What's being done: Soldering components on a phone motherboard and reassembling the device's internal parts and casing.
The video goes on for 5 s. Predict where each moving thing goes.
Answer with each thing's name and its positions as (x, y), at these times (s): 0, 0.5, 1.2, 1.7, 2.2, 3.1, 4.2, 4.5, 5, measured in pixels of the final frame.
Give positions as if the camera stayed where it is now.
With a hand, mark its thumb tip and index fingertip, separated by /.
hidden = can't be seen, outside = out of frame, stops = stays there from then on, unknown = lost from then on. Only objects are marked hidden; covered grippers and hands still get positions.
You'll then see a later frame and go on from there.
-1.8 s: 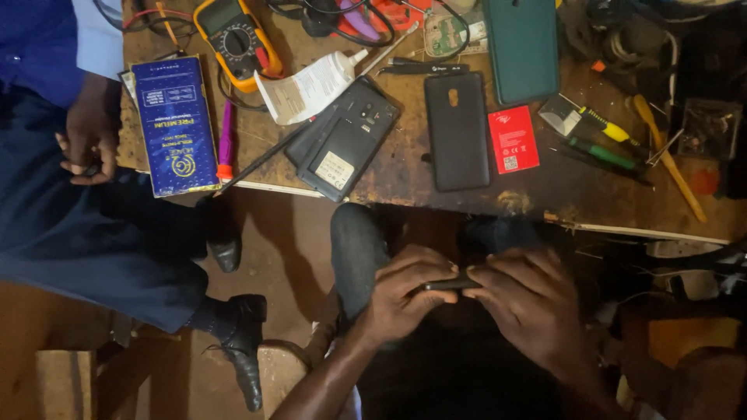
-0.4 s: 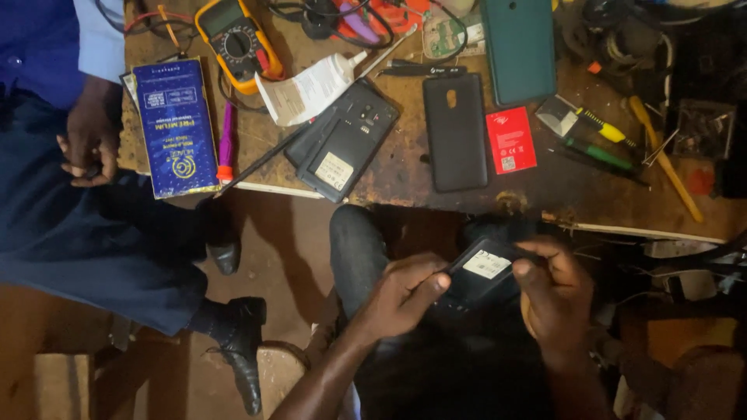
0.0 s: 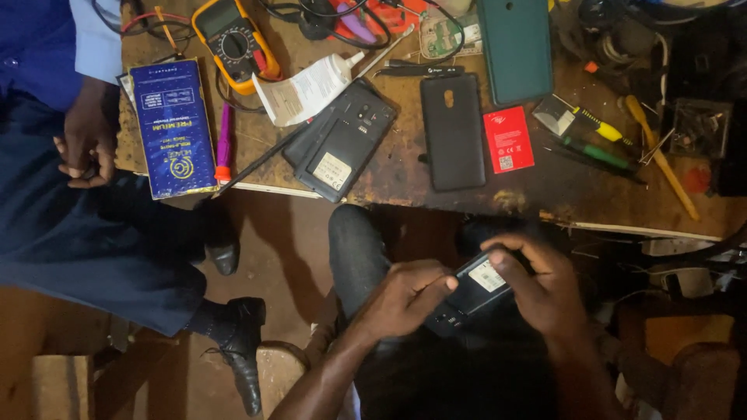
black smartphone without back cover: (470, 292) (458, 278) (457, 252) (427, 269) (435, 271) (436, 273) (433, 265) (437, 267) (445, 265)
left hand: (454, 277)/(447, 296) (414, 280)/(426, 254) (376, 251)/(419, 264) (377, 246)/(456, 238) (408, 263)/(443, 232) (423, 285)/(449, 237) (443, 277)/(427, 219) (445, 277)/(433, 223) (442, 282)/(444, 217)
right hand: (497, 259)/(487, 247) (515, 313)/(511, 297) (502, 262)/(491, 259) (459, 274)/(449, 286) (463, 268)/(436, 261) (462, 266)/(434, 255) (448, 266)/(450, 267) (450, 262)/(455, 268) (455, 253)/(460, 252)

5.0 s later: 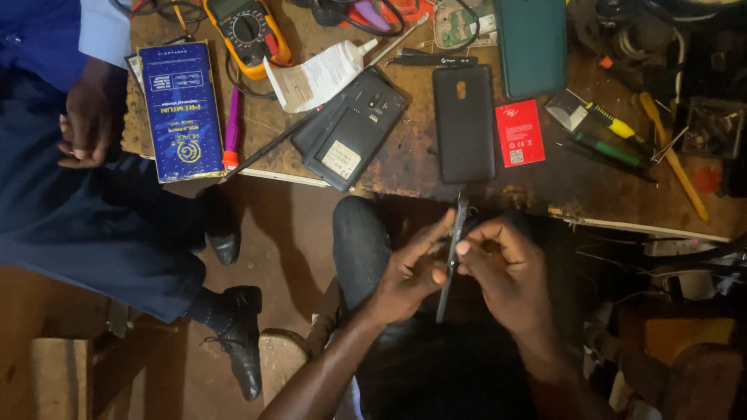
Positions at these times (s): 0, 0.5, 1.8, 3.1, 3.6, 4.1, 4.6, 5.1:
black smartphone without back cover: (452, 258) (452, 258) (413, 246) (421, 243) (416, 243) (423, 245) (409, 251) (404, 241)
red phone battery: (519, 133) (519, 133) (520, 231) (427, 260) (423, 259) (430, 262) (419, 263) hidden
left hand: (449, 274)/(452, 210) (443, 271)/(446, 212) (355, 247)/(426, 213) (376, 241)/(423, 220) (357, 237)/(454, 225) (373, 239)/(462, 237) (392, 237)/(426, 201) (394, 233)/(399, 185)
right hand: (462, 246)/(466, 245) (455, 265)/(463, 249) (495, 241)/(509, 229) (420, 275)/(438, 253) (440, 282)/(454, 256) (443, 280)/(442, 274) (447, 272)/(445, 267) (416, 258)/(414, 255)

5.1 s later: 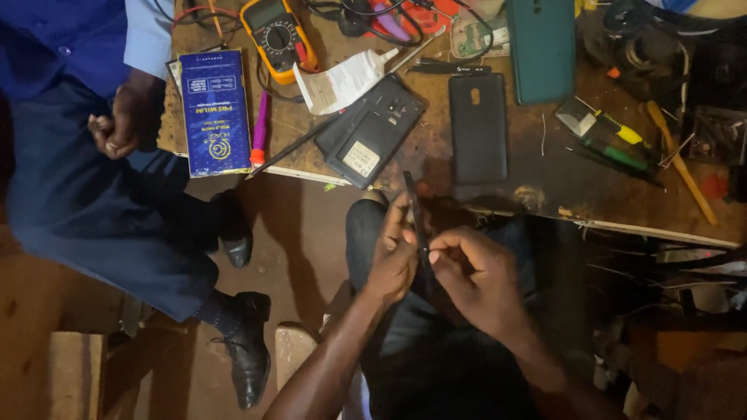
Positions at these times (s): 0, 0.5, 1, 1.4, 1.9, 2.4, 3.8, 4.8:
black smartphone without back cover: (419, 236) (422, 234) (423, 233) (419, 224) (404, 215) (410, 220) (435, 212) (415, 230)
left hand: (409, 228)/(414, 186) (418, 231)/(411, 186) (418, 232)/(402, 183) (414, 223)/(398, 185) (404, 219)/(394, 170) (407, 224)/(401, 168) (399, 217)/(402, 171) (380, 215)/(429, 198)
right hand: (431, 250)/(429, 248) (439, 247)/(434, 249) (442, 245)/(440, 246) (442, 240)/(441, 239) (428, 239)/(432, 244) (433, 244)/(435, 245) (460, 227)/(463, 210) (460, 248)/(454, 231)

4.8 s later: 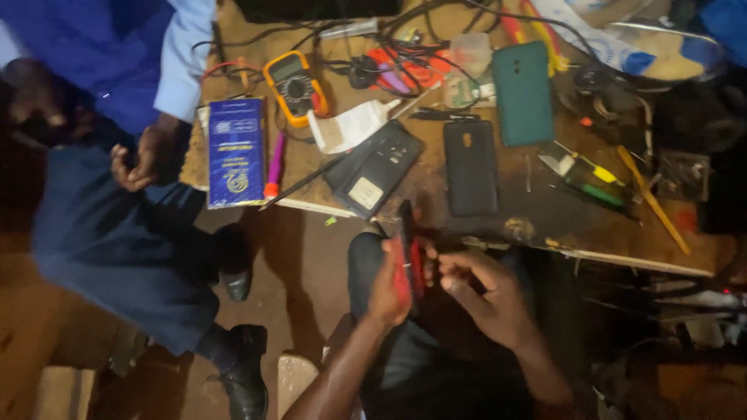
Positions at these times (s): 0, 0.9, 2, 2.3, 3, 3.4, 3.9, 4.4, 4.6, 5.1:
black smartphone without back cover: (410, 258) (410, 262) (418, 271) (419, 274) (423, 283) (429, 287) stops
red phone battery: (411, 270) (417, 274) (424, 286) (424, 289) (428, 297) (432, 302) stops
green-handled screwdriver: (596, 192) (588, 184) (545, 213) (541, 214) (498, 266) (472, 264) (473, 261) (485, 263) stops
left hand: (376, 243)/(421, 228) (373, 236)/(439, 221) (377, 239)/(439, 228) (382, 240)/(441, 231) (391, 245)/(439, 224) (400, 249)/(449, 230) (402, 249)/(450, 231) stops
right hand: (451, 273)/(445, 257) (600, 200)/(609, 181) (545, 219)/(555, 215) (543, 220)/(554, 215) (501, 283)/(519, 273) (483, 281)/(497, 268) (483, 279)/(496, 269) (498, 273)/(511, 268) stops

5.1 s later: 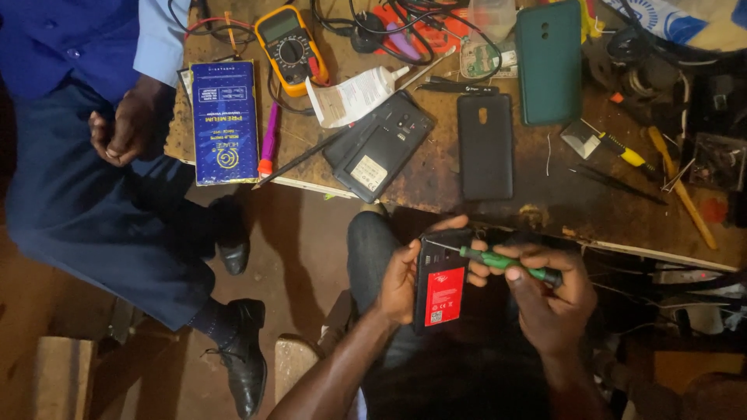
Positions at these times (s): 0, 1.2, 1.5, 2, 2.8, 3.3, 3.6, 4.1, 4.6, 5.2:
green-handled screwdriver: (508, 264) (509, 265) (505, 272) (504, 283) (491, 288) (487, 268) (480, 255) (473, 252) (469, 252) (473, 257)
left hand: (417, 243)/(465, 220) (419, 245)/(467, 221) (419, 244)/(468, 222) (419, 241)/(470, 233) (419, 238)/(470, 224) (414, 231)/(466, 222) stops
right hand: (512, 269)/(526, 265) (514, 272)/(528, 267) (508, 284)/(520, 280) (505, 297)/(513, 292) (499, 303)/(496, 302) (485, 286)/(491, 263) (477, 266)/(484, 250) (468, 264)/(480, 248) (461, 264)/(474, 246) (463, 274)/(478, 252)

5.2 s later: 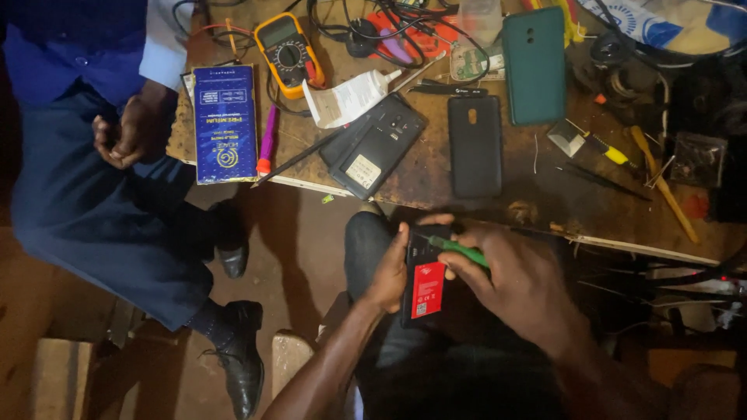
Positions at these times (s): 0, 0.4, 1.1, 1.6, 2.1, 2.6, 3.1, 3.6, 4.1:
green-handled screwdriver: (460, 250) (461, 254) (547, 210) (524, 195) (529, 207) (522, 255) stops
left hand: (403, 225)/(449, 221) (404, 229)/(450, 224) (401, 223)/(451, 216) (398, 221)/(448, 213) (391, 223)/(448, 213) stops
right hand: (450, 266)/(464, 244) (452, 270)/(468, 252) (537, 208)/(551, 207) (518, 194)/(534, 195) (522, 217)/(537, 212) (516, 262)/(536, 256) stops

